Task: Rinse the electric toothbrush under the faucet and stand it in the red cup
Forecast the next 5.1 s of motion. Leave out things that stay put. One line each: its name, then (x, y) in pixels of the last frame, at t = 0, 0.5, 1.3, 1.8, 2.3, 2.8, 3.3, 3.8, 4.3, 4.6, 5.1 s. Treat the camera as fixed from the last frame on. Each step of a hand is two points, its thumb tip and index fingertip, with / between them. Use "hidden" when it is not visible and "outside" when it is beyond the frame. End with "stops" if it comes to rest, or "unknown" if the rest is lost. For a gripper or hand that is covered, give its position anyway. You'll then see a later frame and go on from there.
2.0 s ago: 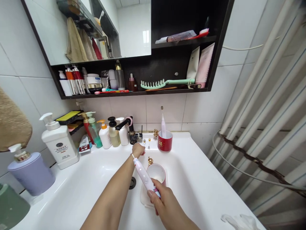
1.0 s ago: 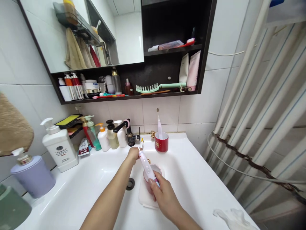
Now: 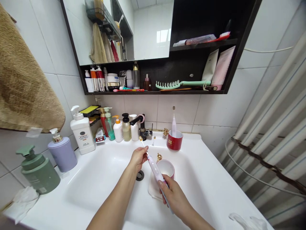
pink and blue electric toothbrush with cartoon print: (158, 174) (160, 173) (161, 176) (161, 176) (161, 177) (168, 163) (167, 161) (192, 150) (198, 135) (195, 131) (190, 133)
pink and blue electric toothbrush: (174, 128) (174, 128) (174, 128) (174, 128) (174, 128) (174, 128) (174, 128) (174, 128) (174, 128) (175, 126) (174, 141)
red cup with gold handle: (166, 171) (166, 171) (166, 171) (166, 171) (166, 171) (166, 171) (166, 179) (191, 169) (198, 150) (193, 143) (193, 143)
red cup with gold handle: (175, 141) (175, 141) (175, 141) (175, 141) (175, 141) (175, 141) (175, 141) (175, 141) (175, 141) (172, 136) (174, 155)
white brush head with yellow bristles: (142, 142) (147, 140) (149, 140) (149, 138) (150, 138) (174, 127) (167, 137) (196, 124) (202, 114) (198, 112) (192, 115)
white brush head with beige bristles: (174, 112) (174, 112) (174, 112) (174, 112) (174, 112) (174, 112) (174, 112) (174, 112) (174, 112) (174, 111) (175, 121)
left hand: (149, 147)/(146, 151) (152, 146)/(151, 151) (154, 147)/(154, 151) (154, 146)/(155, 150) (154, 146)/(154, 150) (157, 153)/(158, 153) (164, 184)/(164, 179) (191, 172)/(189, 167) (197, 149)/(196, 145) (186, 143)/(187, 136) (172, 158)/(173, 155)
right hand: (159, 180)/(157, 183) (160, 176)/(158, 181) (160, 176)/(160, 184) (160, 176)/(160, 184) (160, 176)/(159, 183) (166, 158)/(163, 160) (165, 161)/(163, 162) (190, 150)/(186, 151) (196, 135)/(194, 134) (193, 131)/(192, 131) (182, 144)/(182, 138)

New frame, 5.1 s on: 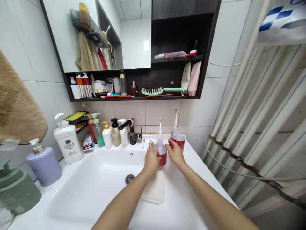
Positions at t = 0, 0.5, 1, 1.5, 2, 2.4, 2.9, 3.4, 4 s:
pink and blue electric toothbrush: (160, 142) (150, 161) (152, 159) (151, 161) (151, 161) (152, 161) (151, 161) (150, 162) (157, 165)
red cup with gold handle: (161, 156) (156, 181) (154, 178) (155, 175) (155, 173) (156, 173) (155, 173) (153, 179) (149, 173)
white brush head with beige bristles: (161, 124) (146, 140) (149, 132) (151, 139) (151, 139) (151, 139) (151, 139) (148, 139) (149, 125)
left hand: (159, 158)/(160, 156) (153, 181)/(155, 178) (149, 170)/(147, 160) (150, 168)/(148, 158) (150, 169)/(149, 160) (150, 170)/(150, 161) (150, 169)/(149, 160) (151, 173)/(147, 161) (140, 157)/(142, 155)
right hand: (167, 144)/(167, 139) (150, 164)/(149, 161) (151, 158)/(150, 155) (161, 142)/(165, 138) (174, 124)/(174, 124) (174, 126)/(173, 126) (177, 123)/(176, 122) (149, 165)/(150, 160) (152, 155)/(152, 158)

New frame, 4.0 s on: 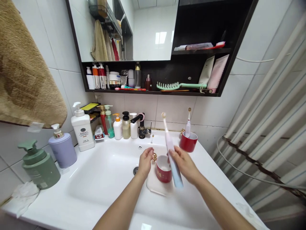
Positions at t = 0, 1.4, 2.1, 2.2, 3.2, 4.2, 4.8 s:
pink and blue electric toothbrush: (173, 160) (154, 170) (156, 173) (154, 170) (155, 172) (166, 167) (164, 167)
white brush head with beige bristles: (164, 120) (140, 140) (140, 141) (140, 141) hidden hidden (154, 137)
left hand: (153, 151)/(154, 149) (145, 147)/(146, 148) stops
right hand: (169, 149)/(168, 152) (155, 172)/(154, 175) (155, 173)/(153, 176) (154, 173)/(152, 176) (156, 174)/(154, 178) (164, 165)/(160, 164) (164, 168)/(159, 166)

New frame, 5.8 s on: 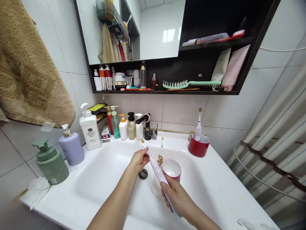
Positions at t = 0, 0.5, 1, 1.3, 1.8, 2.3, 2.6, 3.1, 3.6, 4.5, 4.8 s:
pink and blue electric toothbrush: (163, 182) (164, 184) (164, 183) (165, 181) (165, 181) (165, 181) (173, 163) (172, 159) (181, 130) (182, 127) (182, 127)
red cup with gold handle: (172, 171) (172, 171) (172, 171) (172, 171) (172, 171) (172, 171) (172, 171) (173, 177) (180, 146) (179, 141) (179, 141)
white brush head with beige bristles: (143, 144) (145, 143) (148, 143) (148, 143) (150, 141) (151, 140) (173, 126) (172, 135) (183, 113) stops
left hand: (148, 148)/(147, 151) (151, 150)/(149, 152) (153, 149)/(154, 153) (154, 149)/(155, 153) (155, 149)/(156, 153) (157, 148)/(159, 153) (162, 155)/(162, 155) (171, 178)/(171, 176) (180, 144)/(179, 142) (179, 134)/(172, 122) (200, 134)/(175, 107)
right hand: (161, 181)/(159, 184) (162, 180)/(159, 184) (162, 179)/(159, 180) (163, 178)/(159, 179) (163, 177)/(161, 181) (162, 177)/(160, 182) (171, 156)/(169, 160) (171, 157)/(170, 158) (182, 133)/(181, 131) (194, 137)/(198, 126) (204, 134)/(226, 108)

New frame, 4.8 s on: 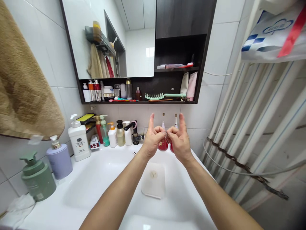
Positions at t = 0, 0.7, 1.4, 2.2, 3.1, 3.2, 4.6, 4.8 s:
pink and blue electric toothbrush with cartoon print: (176, 127) (176, 127) (182, 145) (154, 154) (146, 166) (146, 168) (151, 161) (152, 160)
red cup with gold handle: (172, 147) (172, 147) (178, 158) (157, 171) (158, 168) stops
white brush head with yellow bristles: (176, 118) (176, 118) (188, 126) (142, 129) (133, 144) (133, 145) (146, 145) (146, 143)
left hand: (166, 133)/(152, 115) (148, 139)/(156, 155) (154, 166)/(154, 170) (151, 145)/(151, 143) (137, 150)/(139, 150) (137, 150)/(138, 151) (147, 146)/(146, 147) (147, 145)/(145, 146)
right hand: (169, 132)/(181, 115) (169, 135)/(170, 146) (177, 157)/(178, 157) (159, 172)/(158, 171) (148, 174)/(149, 178) (148, 174)/(149, 179) (153, 169)/(153, 175) (153, 169)/(154, 175)

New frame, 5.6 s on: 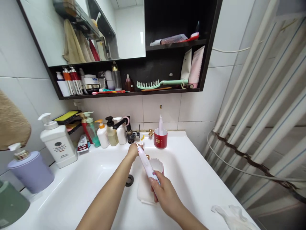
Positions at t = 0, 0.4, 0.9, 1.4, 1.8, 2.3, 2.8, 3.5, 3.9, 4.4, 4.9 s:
pink and blue electric toothbrush with cartoon print: (148, 167) (139, 178) (140, 180) (140, 180) (141, 179) (142, 183) (142, 181) (143, 177) (142, 182) (152, 155) (161, 158)
red cup with gold handle: (156, 169) (156, 169) (156, 169) (156, 169) (156, 169) (156, 169) (156, 169) (156, 169) (156, 169) (156, 176) (164, 175)
white brush head with yellow bristles: (129, 145) (120, 148) (125, 148) (125, 147) (127, 147) (126, 146) (127, 146) (128, 145) (128, 144) (158, 122) (163, 131)
right hand: (150, 177)/(149, 182) (143, 187)/(145, 194) (143, 188)/(145, 194) (142, 188)/(144, 195) (143, 187)/(144, 192) (143, 187)/(145, 195) (143, 187)/(145, 195) (144, 187)/(144, 185) (142, 186)/(143, 193) (151, 152)/(151, 150) (160, 155)/(159, 159)

